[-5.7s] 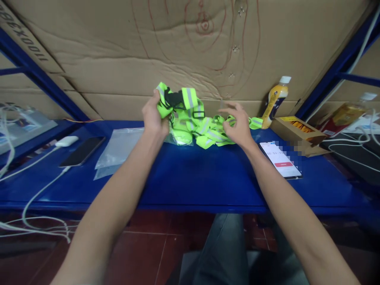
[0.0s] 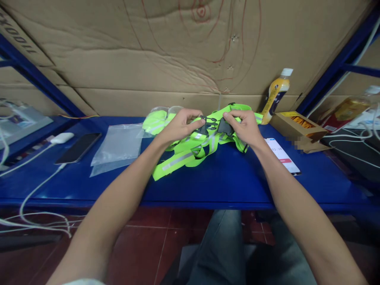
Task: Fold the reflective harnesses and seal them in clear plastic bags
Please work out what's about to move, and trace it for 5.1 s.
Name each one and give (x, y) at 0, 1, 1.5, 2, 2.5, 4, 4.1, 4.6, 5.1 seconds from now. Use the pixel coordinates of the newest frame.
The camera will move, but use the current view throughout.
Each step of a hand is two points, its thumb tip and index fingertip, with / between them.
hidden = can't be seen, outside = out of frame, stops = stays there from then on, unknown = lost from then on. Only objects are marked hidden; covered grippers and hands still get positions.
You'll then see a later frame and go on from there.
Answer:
neon green reflective harness: (199, 144) (200, 141) (198, 132) (205, 117) (203, 127) (201, 130) (202, 130) (201, 130) (209, 129)
left hand: (212, 124)/(199, 129) (210, 117)/(204, 119) (199, 109)/(202, 106) (208, 97)/(210, 97) (208, 114)/(208, 104) (213, 115)/(210, 106) (208, 106)/(208, 101) (207, 122)/(203, 112) (211, 128)/(219, 102)
right hand: (221, 113)/(226, 126) (221, 124)/(207, 111) (217, 119)/(215, 118) (233, 96)/(214, 87) (215, 115)/(222, 115) (213, 122)/(218, 120) (214, 119)/(213, 117) (208, 125)/(200, 100) (214, 132)/(220, 126)

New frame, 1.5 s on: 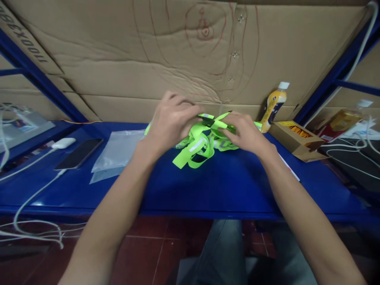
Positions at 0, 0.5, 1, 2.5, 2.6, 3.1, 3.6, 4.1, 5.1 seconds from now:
neon green reflective harness: (201, 141) (208, 127) (206, 136) (204, 139) (205, 139) (203, 139) (212, 138) (208, 137) (217, 136)
left hand: (202, 119)/(205, 116) (212, 110)/(213, 109) (211, 124)/(211, 115) (215, 125)/(213, 117) (212, 118)/(211, 112) (210, 132)/(205, 122) (214, 137)/(221, 113) (210, 118)/(208, 128) (213, 141)/(221, 127)
right hand: (219, 128)/(217, 127) (235, 109)/(217, 100) (218, 126)/(224, 126) (216, 131)/(220, 130) (216, 128)/(215, 127) (210, 134)/(203, 111) (216, 141)/(221, 135) (224, 127)/(211, 117) (213, 138)/(217, 127)

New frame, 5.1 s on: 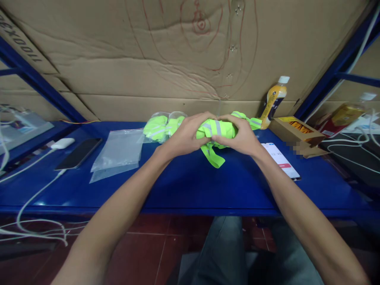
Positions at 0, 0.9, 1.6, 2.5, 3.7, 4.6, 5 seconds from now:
neon green reflective harness: (215, 133) (215, 133) (206, 132) (214, 135) (207, 134) (214, 141) (213, 140)
left hand: (212, 139)/(219, 124) (207, 117)/(212, 129) (211, 132)/(209, 117) (227, 129)/(218, 119) (224, 130)/(212, 121) (206, 114)/(218, 120) (205, 110)/(214, 111)
right hand: (212, 135)/(215, 124) (214, 136)/(222, 136) (208, 139)/(210, 120) (224, 117)/(222, 120) (215, 123)/(209, 124) (202, 135)/(210, 126) (205, 132)/(212, 125)

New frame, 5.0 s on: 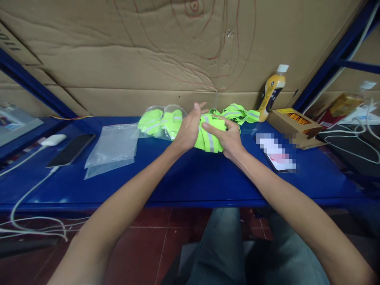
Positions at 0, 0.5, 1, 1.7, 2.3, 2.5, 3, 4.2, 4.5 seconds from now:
neon green reflective harness: (210, 133) (212, 131) (210, 134) (213, 132) (235, 144) (232, 146) (232, 148) (223, 158) (219, 164)
clear plastic bag: (113, 144) (122, 144) (122, 133) (134, 119) (211, 145) (209, 149) (207, 147) (169, 134) (166, 141)
clear plastic bag: hidden hidden (110, 154) (118, 149) (120, 142) stops
left hand: (200, 101)/(210, 103) (145, 142)/(124, 135) (138, 143)/(115, 123) (143, 127)/(119, 93) (212, 158)/(219, 109) (219, 168)/(220, 116) (215, 159)/(214, 116) (212, 142)/(210, 109) (208, 137)/(214, 115)
right hand: (201, 125)/(209, 118) (208, 121)/(214, 115) (205, 127)/(210, 118) (210, 121)/(214, 115) (231, 143)/(216, 128) (228, 145)/(215, 130) (224, 148)/(217, 135) (215, 158)/(204, 139) (211, 165)/(201, 148)

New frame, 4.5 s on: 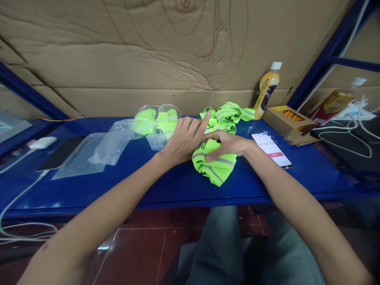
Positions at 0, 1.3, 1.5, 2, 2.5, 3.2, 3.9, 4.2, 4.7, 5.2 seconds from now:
neon green reflective harness: (214, 162) (231, 147) (228, 123) (230, 114) (225, 119) (214, 126) (210, 133) (211, 131) (208, 132) (208, 134)
clear plastic bag: (158, 141) (193, 127) (197, 130) (199, 136) (198, 136) (190, 134) (166, 142) (165, 134) (163, 142) (165, 138)
left hand: (202, 136)/(209, 114) (195, 135)/(195, 111) (198, 139)/(201, 108) (203, 149)/(202, 105) (205, 152)/(200, 102) (198, 143)/(198, 116) (200, 150)/(200, 128) (198, 145)/(199, 118) (203, 144)/(201, 125) (207, 143)/(205, 122)
right hand: (205, 164)/(196, 147) (225, 146)/(205, 121) (226, 113)/(228, 105) (231, 104)/(235, 94) (222, 110)/(227, 103) (204, 127)/(214, 112) (204, 131)/(202, 115) (208, 129)/(209, 125) (205, 128)/(204, 122) (203, 127)/(201, 123)

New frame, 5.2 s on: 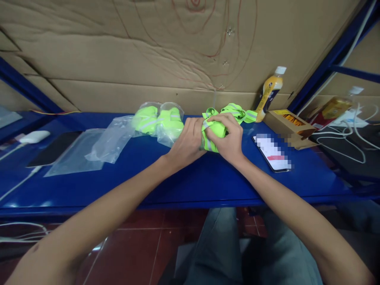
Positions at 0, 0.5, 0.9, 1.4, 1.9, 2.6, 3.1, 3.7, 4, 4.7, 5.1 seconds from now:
neon green reflective harness: (213, 134) (215, 132) (215, 132) (209, 138) (210, 136) (205, 136) (207, 137) (203, 131) (202, 133) (201, 136) (205, 135)
clear plastic bag: (169, 136) (169, 134) (168, 141) (167, 135) (171, 135) (172, 133) (173, 136) (169, 128) (168, 129) (166, 126) (174, 128)
left hand: (210, 143)/(209, 122) (220, 151)/(213, 110) (216, 149)/(209, 109) (210, 151)/(205, 103) (214, 143)/(209, 111) (206, 146)/(201, 126) (206, 143)/(205, 129) (204, 142)/(195, 109) (201, 141)/(201, 114) (200, 135)/(198, 120) (203, 134)/(203, 121)
right hand: (208, 127)/(206, 122) (209, 122)/(211, 117) (210, 120)/(214, 116) (208, 131)/(204, 130) (206, 134)/(204, 123) (202, 131)/(204, 135) (202, 137)/(199, 134) (197, 133)/(197, 126) (195, 135)/(193, 132) (191, 139)/(206, 143) (200, 138)/(208, 141)

